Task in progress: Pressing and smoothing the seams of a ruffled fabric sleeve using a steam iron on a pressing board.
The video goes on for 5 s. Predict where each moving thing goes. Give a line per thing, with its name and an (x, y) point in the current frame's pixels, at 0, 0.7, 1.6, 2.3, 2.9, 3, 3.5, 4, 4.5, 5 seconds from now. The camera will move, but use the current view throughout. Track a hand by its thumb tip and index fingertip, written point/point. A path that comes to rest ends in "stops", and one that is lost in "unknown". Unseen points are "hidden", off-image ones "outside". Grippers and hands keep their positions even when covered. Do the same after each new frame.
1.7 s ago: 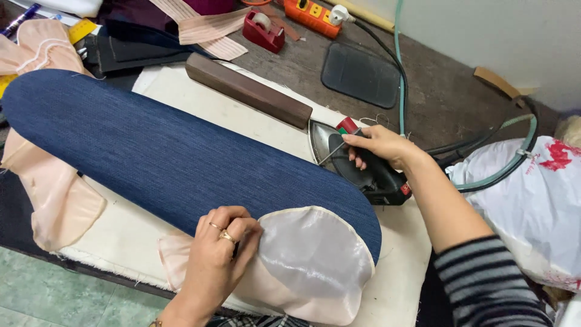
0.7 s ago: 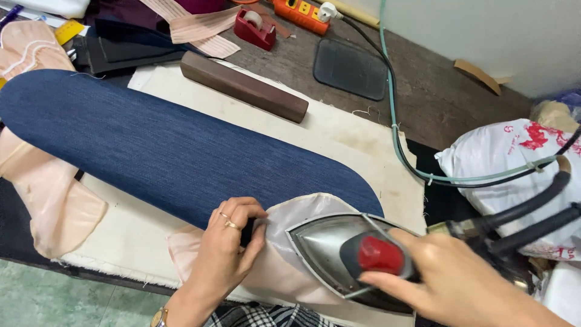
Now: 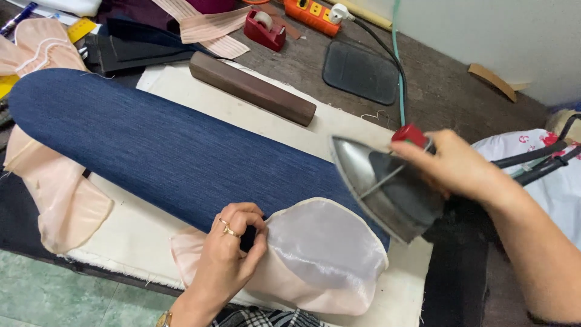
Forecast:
steam iron with black handle and red knob: (392, 186) (360, 159) (360, 152) stops
peach ruffled sleeve: (309, 262) (308, 268) (307, 276) (274, 208) (268, 249) (264, 229) (253, 229) (233, 230) outside (19, 48)
peach ruffled sleeve: (53, 182) (53, 182) (53, 182) (53, 182) (53, 182) (53, 182) (53, 182) (53, 182) (53, 182) (14, 181)
left hand: (262, 232)/(261, 229) (259, 233)/(260, 231) (214, 284)/(209, 303) (225, 261)/(217, 211) (167, 219)/(179, 231) (182, 219)/(192, 230) (203, 223)/(209, 215) (165, 224)/(193, 213) outside (53, 142)/(36, 126)
right hand: (391, 145)/(413, 173) (353, 124)/(367, 134) (406, 234)/(407, 222) (391, 203)/(382, 189) (455, 188)/(427, 167) (419, 183)/(399, 160) (346, 240)/(334, 220) (317, 244)/(310, 238) (223, 221)/(217, 230) (200, 209)/(191, 220)

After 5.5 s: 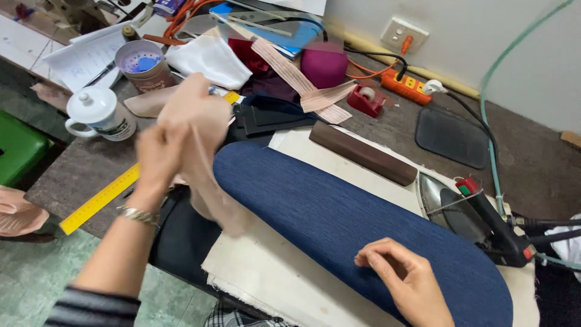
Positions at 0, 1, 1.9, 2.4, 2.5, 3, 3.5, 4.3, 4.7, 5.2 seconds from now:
steam iron with black handle and red knob: (468, 218) (468, 218) (468, 218) (468, 218) (468, 218) (468, 218) (468, 218) (468, 218) (475, 217) (506, 212)
peach ruffled sleeve: (198, 150) (424, 289) (455, 308) (415, 294) (422, 288) (401, 283) (427, 289) (425, 286) (414, 288) (405, 284)
left hand: (189, 128)/(180, 145) (391, 285)/(389, 252) (432, 250)/(429, 250) (361, 227)/(351, 237) (370, 227)/(364, 236) (341, 215)/(325, 211) (360, 239)/(362, 224) (398, 274)/(408, 239) (400, 279)/(410, 242) (396, 274)/(391, 237)
right hand: (369, 255)/(359, 261) (552, 324)/(549, 312) outside outside outside outside (536, 317)/(534, 293) outside/(543, 297) (482, 211)/(482, 206) (507, 188)/(520, 208)

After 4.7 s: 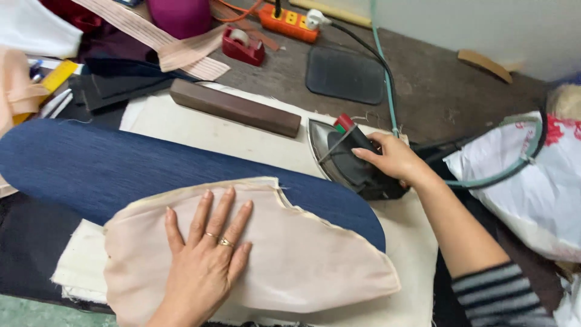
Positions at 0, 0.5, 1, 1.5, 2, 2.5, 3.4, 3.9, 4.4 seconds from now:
steam iron with black handle and red knob: (352, 159) (366, 146) (335, 241) (320, 256) (340, 249) (397, 220) (349, 163) (352, 169) (352, 169)
peach ruffled sleeve: (254, 254) (246, 252) (225, 255) (213, 259) (229, 253) (245, 255) (247, 250) (272, 248) (250, 242)
left hand: (248, 246)/(249, 204) (247, 241)/(231, 203) (227, 185)/(233, 180) (252, 182)/(242, 172) (238, 185)/(229, 181) (219, 218)/(226, 205) (208, 217)/(190, 185) (207, 232)/(190, 219) unknown
right hand: (355, 151)/(361, 146) (361, 121)/(378, 140) (338, 257)/(339, 231) (301, 275)/(348, 259) (333, 245)/(355, 238) (396, 183)/(426, 212) (341, 140)/(352, 127) (305, 198)/(303, 197) (333, 190)/(323, 168)

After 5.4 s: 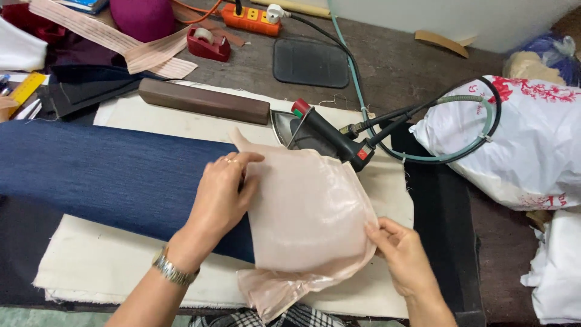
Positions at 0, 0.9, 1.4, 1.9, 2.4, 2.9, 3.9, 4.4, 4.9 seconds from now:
steam iron with black handle and red knob: (322, 136) (322, 136) (322, 136) (318, 141) (332, 119) (346, 219) (256, 191) (314, 103) (313, 119)
peach ruffled sleeve: (304, 213) (282, 224) (275, 223) (296, 227) (281, 226) (255, 231) (242, 243) stops
left hand: (249, 178)/(259, 161) (214, 238)/(205, 216) (231, 236)/(235, 214) (301, 244)/(300, 199) (181, 232)/(174, 210) (187, 206)/(172, 206) (156, 226)/(149, 239) (143, 297)/(143, 300) (158, 263)/(148, 244)
right hand: (368, 226)/(363, 234) (363, 209)/(362, 183) (323, 215)/(312, 183) (309, 120)/(314, 132) (321, 98)/(344, 114) (366, 227)/(374, 209) (240, 191)/(278, 178) (293, 68)/(334, 91) (293, 94)/(312, 101)

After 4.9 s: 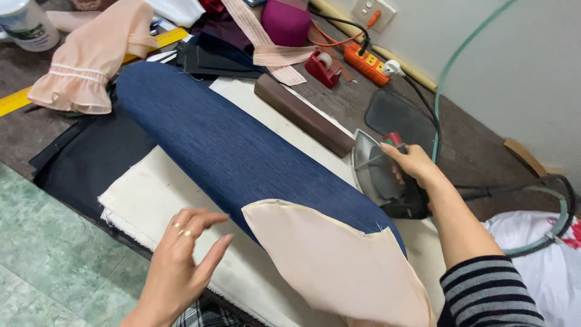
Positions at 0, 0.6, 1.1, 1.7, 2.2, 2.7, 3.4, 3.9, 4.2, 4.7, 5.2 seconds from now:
steam iron with black handle and red knob: (389, 174) (390, 173) (390, 173) (390, 173) (390, 173) (390, 173) (394, 169) (409, 169) (462, 180) (380, 271) (412, 242)
peach ruffled sleeve: (336, 265) (324, 277) outside outside outside (314, 267) (342, 253) (337, 254) (332, 262) (308, 253) (330, 246)
left hand: (228, 240)/(226, 220) (262, 216)/(264, 215) outside/(292, 295) outside outside/(277, 323) (305, 211)/(286, 212) (305, 212)/(293, 217) (304, 218)/(298, 207) (300, 220)/(300, 211) (300, 214)/(294, 205) (300, 224)/(300, 213)
right hand: (383, 146)/(395, 158) (279, 238)/(278, 211) outside outside outside (366, 300)/(357, 314) (404, 171)/(416, 161) (404, 144)/(412, 162) (473, 163)/(493, 215) (380, 290)/(403, 295) (407, 232)/(432, 262)

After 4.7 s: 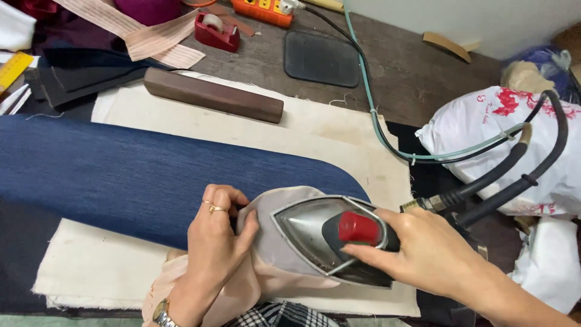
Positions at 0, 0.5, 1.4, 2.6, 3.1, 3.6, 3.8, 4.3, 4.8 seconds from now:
steam iron with black handle and red knob: (340, 236) (357, 198) (316, 67) (330, 65) (330, 65) (330, 65) (330, 65) (330, 65) (320, 73)
peach ruffled sleeve: (268, 254) (285, 240) hidden (300, 259) (298, 256) (296, 257) (298, 250) (287, 238) (281, 238)
right hand: (348, 249)/(371, 241) (354, 185)/(386, 200) (308, 45)/(323, 61) (335, 230)/(338, 227) (332, 223)/(329, 228) (329, 224)/(326, 227) (336, 217)/(335, 221) (374, 109)/(376, 102) (313, 47)/(321, 58)

